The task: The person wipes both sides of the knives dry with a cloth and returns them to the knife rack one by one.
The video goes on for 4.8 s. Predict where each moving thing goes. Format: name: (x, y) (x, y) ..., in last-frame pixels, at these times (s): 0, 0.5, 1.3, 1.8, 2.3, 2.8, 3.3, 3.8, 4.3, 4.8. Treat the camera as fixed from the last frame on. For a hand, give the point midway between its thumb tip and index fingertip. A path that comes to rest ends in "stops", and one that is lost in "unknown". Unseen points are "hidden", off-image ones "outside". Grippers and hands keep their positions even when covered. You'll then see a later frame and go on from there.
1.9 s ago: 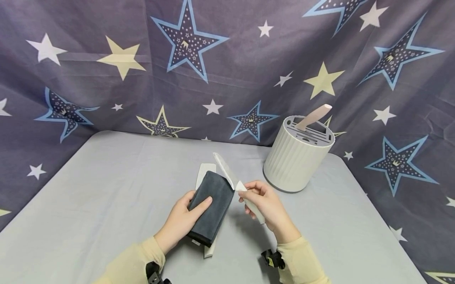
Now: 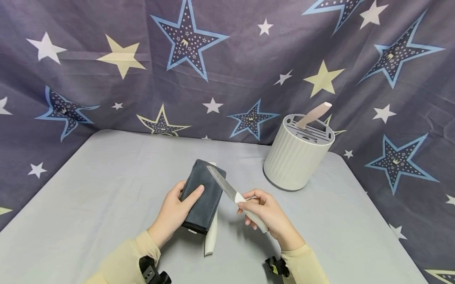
folded dark gray cloth: (203, 196) (207, 199) (212, 205) (214, 205) (213, 206) (209, 203) (205, 199) (209, 203) (215, 208) (212, 203)
small white-handled knife: (238, 198) (238, 197) (234, 192) (234, 193) (234, 194) (239, 196) (241, 196) (239, 196) (237, 194) (232, 190)
left hand: (197, 185) (199, 188) (207, 191) (209, 193) (208, 195) (203, 191) (198, 188) (203, 192) (208, 196) (206, 192)

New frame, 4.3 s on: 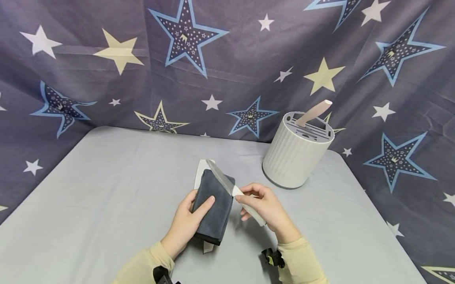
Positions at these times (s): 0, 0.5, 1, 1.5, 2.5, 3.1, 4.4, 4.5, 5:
folded dark gray cloth: (214, 206) (211, 202) (213, 197) (218, 202) (220, 204) (214, 198) stops
small white-handled knife: (237, 192) (232, 188) (229, 182) (231, 178) (232, 176) (228, 181) stops
right hand: (231, 195) (225, 191) (222, 184) (224, 179) (226, 177) (222, 182) (224, 178) (223, 178) (220, 180)

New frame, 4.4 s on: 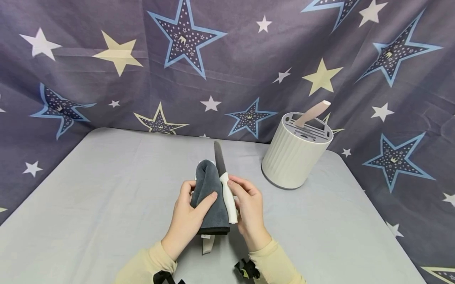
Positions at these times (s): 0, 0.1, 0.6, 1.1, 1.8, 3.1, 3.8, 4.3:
folded dark gray cloth: (210, 197) (210, 197) (212, 198) (216, 200) (225, 213) (220, 201) (228, 213) (231, 221)
small white-handled knife: (225, 181) (224, 181) (225, 183) (228, 181) (235, 174) (234, 183) (242, 176) (246, 173)
left hand: (205, 188) (205, 188) (209, 189) (213, 192) (223, 203) (218, 191) (227, 202) (231, 209)
right hand: (223, 178) (222, 179) (219, 181) (221, 177) (228, 170) (229, 179) (236, 172) (238, 170)

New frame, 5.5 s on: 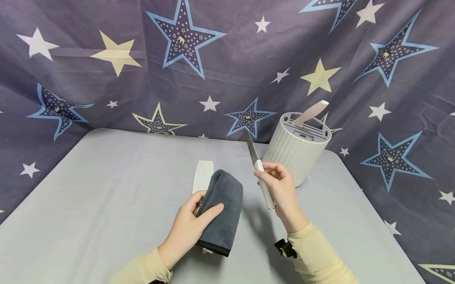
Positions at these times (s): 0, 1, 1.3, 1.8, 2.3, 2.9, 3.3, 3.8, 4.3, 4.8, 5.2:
folded dark gray cloth: (220, 211) (212, 209) (211, 209) (211, 208) (212, 209) (210, 210) (211, 211) (213, 212) (202, 204) (195, 196) (188, 190)
small white-handled knife: (259, 169) (300, 141) (320, 133) (348, 130) (350, 130) (331, 129) (320, 130) stops
left hand: (216, 200) (208, 196) (206, 195) (207, 195) (207, 196) (205, 196) (207, 197) (207, 199) (197, 192) (190, 184) (183, 180)
right hand: (251, 168) (293, 143) (312, 136) (344, 130) (347, 128) (333, 130) (320, 131) (321, 131) (320, 124) (303, 132) (264, 158)

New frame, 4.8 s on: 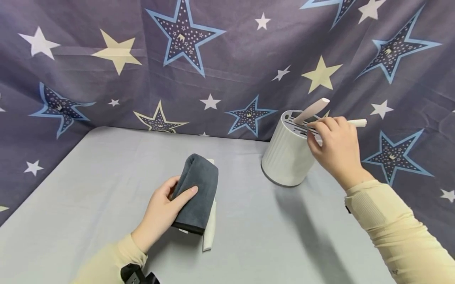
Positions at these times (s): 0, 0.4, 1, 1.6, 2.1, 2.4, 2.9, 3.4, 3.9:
folded dark gray cloth: (195, 194) (188, 188) (177, 186) (175, 188) (177, 192) (177, 193) (176, 193) (183, 196) (200, 204)
white cleaver: (205, 192) (205, 192) (205, 192) (205, 192) (206, 191) (207, 190) (209, 186) (214, 181) (211, 176)
left hand: (190, 182) (183, 178) (173, 175) (170, 177) (172, 181) (173, 183) (171, 182) (175, 183) (190, 184)
right hand: (303, 129) (264, 156) (220, 194) (205, 213) (205, 216) (208, 214) (211, 207) (217, 199) (227, 196)

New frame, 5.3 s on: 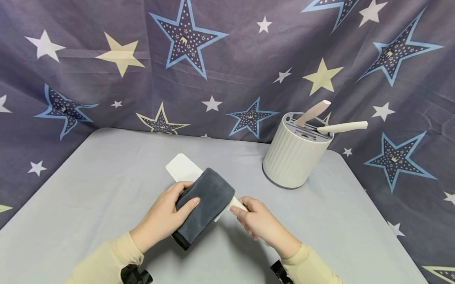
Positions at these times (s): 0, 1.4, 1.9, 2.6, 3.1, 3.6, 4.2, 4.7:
folded dark gray cloth: (203, 207) (179, 190) (175, 186) (182, 191) (193, 199) (204, 207) (212, 212) (213, 213)
white cleaver: (206, 192) (217, 206) (217, 205) (218, 202) (218, 200) (215, 194) (215, 189) (214, 190)
left hand: (194, 190) (167, 175) (162, 173) (170, 179) (181, 185) (193, 192) (201, 197) (201, 198)
right hand: (225, 210) (237, 220) (238, 221) (237, 218) (235, 217) (234, 214) (231, 213) (230, 214)

